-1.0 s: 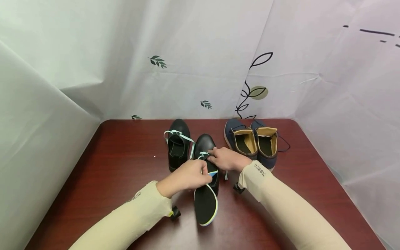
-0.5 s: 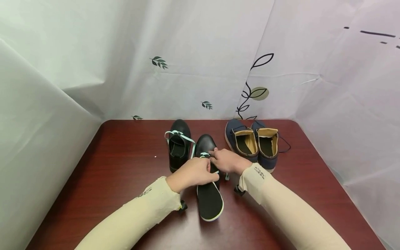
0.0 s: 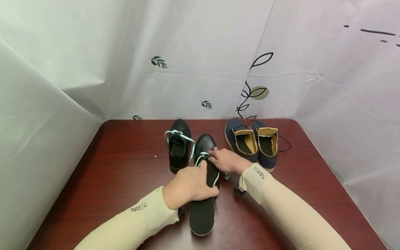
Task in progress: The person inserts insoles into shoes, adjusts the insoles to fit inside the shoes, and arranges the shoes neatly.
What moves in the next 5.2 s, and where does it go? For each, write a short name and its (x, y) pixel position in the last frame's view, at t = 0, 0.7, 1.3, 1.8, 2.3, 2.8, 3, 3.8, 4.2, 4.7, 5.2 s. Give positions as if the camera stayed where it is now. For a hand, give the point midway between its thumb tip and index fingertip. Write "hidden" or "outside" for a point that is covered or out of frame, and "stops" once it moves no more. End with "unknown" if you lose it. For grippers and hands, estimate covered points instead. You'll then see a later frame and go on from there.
black insole with light green edge: (204, 199) (209, 186) (207, 201) (201, 201) (211, 191) (211, 185) (211, 184) (213, 185) (214, 184) (210, 190) (208, 187)
left hand: (208, 179) (206, 180) (209, 181) (207, 183) (208, 181) (209, 174) (207, 175) (210, 173) (211, 170) (213, 177) (211, 183)

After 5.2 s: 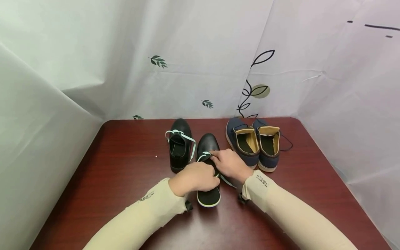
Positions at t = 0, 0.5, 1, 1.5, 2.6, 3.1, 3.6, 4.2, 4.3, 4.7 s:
black insole with light green edge: (209, 187) (211, 182) (212, 183) (211, 180) (210, 178) stops
left hand: (211, 184) (211, 173) (216, 172) (212, 185) (212, 171) (211, 181) (211, 184) (209, 189) (210, 187) (201, 174)

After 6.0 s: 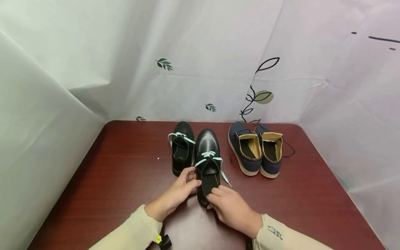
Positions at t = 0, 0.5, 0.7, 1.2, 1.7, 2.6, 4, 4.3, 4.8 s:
black insole with light green edge: (209, 183) (195, 169) (181, 164) (156, 153) (153, 149) hidden hidden hidden hidden
black leather shoe with mint laces: (208, 165) (190, 145) (175, 139) (147, 129) (149, 135) (160, 146) stops
left hand: (195, 176) (173, 162) (156, 156) (129, 146) (131, 143) (148, 151) (149, 152) (149, 152) (160, 153)
right hand: (205, 207) (191, 195) (181, 189) (152, 178) (150, 172) (155, 167) (170, 168) (189, 163) (214, 160)

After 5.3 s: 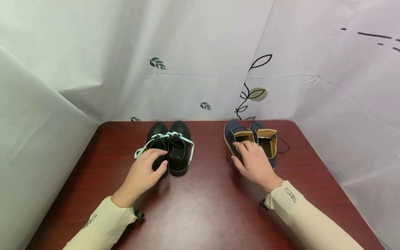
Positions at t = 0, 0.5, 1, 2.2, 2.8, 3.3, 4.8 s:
black leather shoe with mint laces: (157, 148) (157, 148) (157, 148) (157, 148) (158, 147) (159, 148) (168, 148)
black leather shoe with mint laces: (179, 147) (179, 147) (179, 147) (179, 147) (179, 147) (179, 147) (190, 148)
navy shoe with tan lining: (240, 144) (240, 144) (240, 144) (240, 144) (240, 145) (240, 144) (214, 146)
navy shoe with tan lining: (264, 145) (264, 145) (264, 145) (264, 145) (264, 146) (264, 145) (237, 146)
left hand: (162, 158) (167, 164) (163, 163) (162, 157) (162, 150) (163, 152) (174, 148)
right hand: (231, 152) (240, 155) (242, 154) (246, 149) (254, 148) (254, 149) (224, 150)

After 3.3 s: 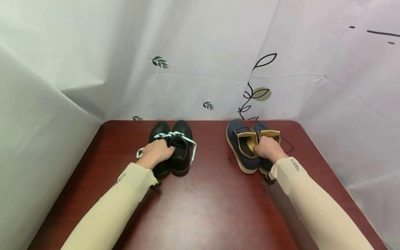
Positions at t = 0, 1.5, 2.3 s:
black leather shoe with mint laces: (161, 148) (170, 148) hidden
black leather shoe with mint laces: (181, 147) (192, 148) hidden
navy shoe with tan lining: (243, 145) (217, 146) hidden
navy shoe with tan lining: (267, 147) (240, 147) hidden
left hand: (165, 152) (176, 148) unknown
right hand: (257, 150) (226, 150) unknown

